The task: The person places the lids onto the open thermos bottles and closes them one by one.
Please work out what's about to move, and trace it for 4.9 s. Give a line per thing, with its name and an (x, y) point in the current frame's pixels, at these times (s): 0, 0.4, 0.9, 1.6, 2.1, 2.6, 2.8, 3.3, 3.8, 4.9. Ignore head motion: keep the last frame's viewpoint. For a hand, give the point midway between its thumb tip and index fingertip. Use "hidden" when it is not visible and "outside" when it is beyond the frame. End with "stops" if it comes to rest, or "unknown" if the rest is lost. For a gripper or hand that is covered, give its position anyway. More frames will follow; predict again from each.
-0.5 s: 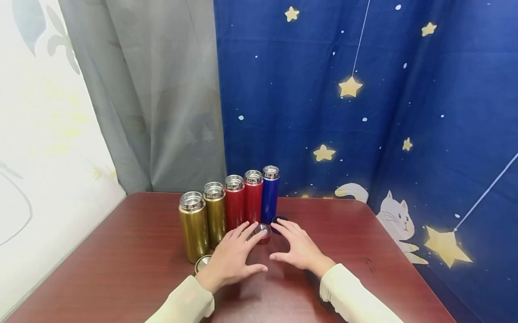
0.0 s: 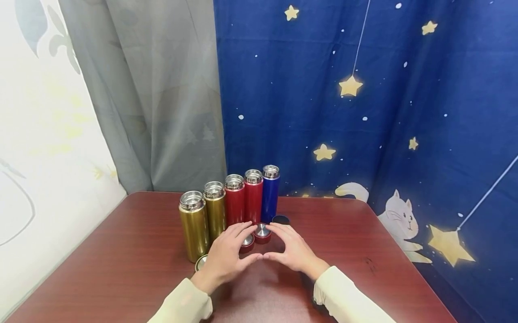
left hand: (255, 241) (248, 237) (237, 234) (222, 231) (205, 232) (190, 232) (187, 231) (180, 228) (187, 220) (188, 223)
right hand: (260, 242) (253, 243) (244, 247) (228, 249) (221, 250) (210, 258) (205, 262) (200, 264) (197, 269) (202, 265)

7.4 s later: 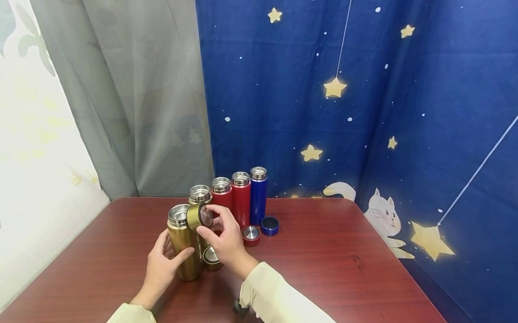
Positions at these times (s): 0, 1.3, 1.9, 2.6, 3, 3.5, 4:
gold lid with steel top: (199, 216) (182, 212) (178, 212) stops
right hand: (197, 218) (172, 212) (168, 212) (173, 216) stops

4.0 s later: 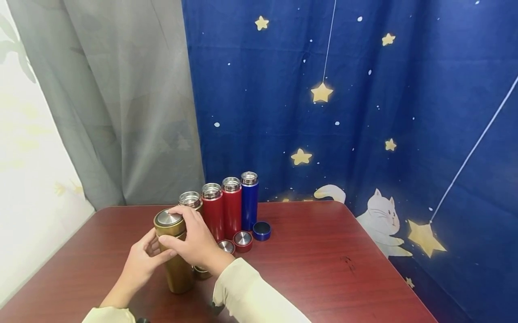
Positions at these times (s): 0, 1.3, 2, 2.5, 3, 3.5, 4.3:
right hand: (159, 224) (161, 226) (164, 219) (166, 221) (177, 222) (165, 220) (160, 225)

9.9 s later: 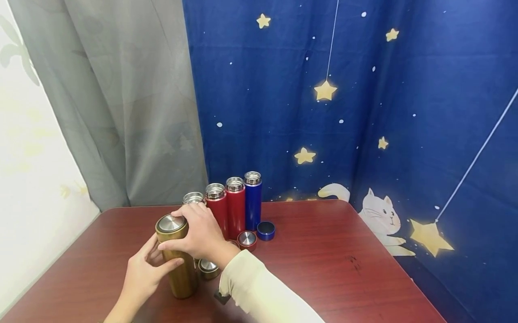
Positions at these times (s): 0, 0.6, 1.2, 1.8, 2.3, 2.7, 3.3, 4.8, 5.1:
gold thermos bottle: (180, 263) (180, 263) (180, 263) (180, 264) (180, 264) (178, 265) (178, 263) (163, 260) (161, 259)
gold lid with steel top: (172, 227) (170, 227) (173, 229) (173, 230) (172, 229) (171, 229) (171, 228) (157, 225) (154, 224)
left hand: (167, 245) (167, 245) (169, 245) (169, 245) (169, 244) (170, 243) (169, 243) (155, 240) (152, 239)
right hand: (161, 231) (161, 233) (162, 230) (162, 231) (159, 232) (159, 232) (164, 228) (182, 244) (186, 248)

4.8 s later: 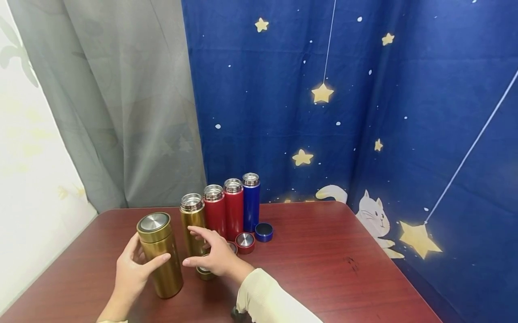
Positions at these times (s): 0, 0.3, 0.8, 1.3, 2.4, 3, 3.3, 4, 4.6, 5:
gold thermos bottle: (161, 261) (159, 260) (153, 258) (149, 257) (141, 256) (137, 258) stops
gold lid with steel top: (155, 226) (152, 225) (145, 224) (141, 223) (131, 223) (127, 224) stops
gold lid with steel top: (206, 270) (206, 270) (206, 270) (206, 270) (207, 265) (207, 267) (206, 268) (206, 268) (209, 262) (211, 260)
left hand: (153, 241) (150, 240) (144, 238) (141, 237) (131, 236) (125, 238) (124, 239) (107, 234) (106, 247) (124, 252)
right hand: (180, 245) (184, 249) (189, 253) (191, 259) (195, 264) (197, 268) (198, 270) (196, 270) (199, 263) (200, 261)

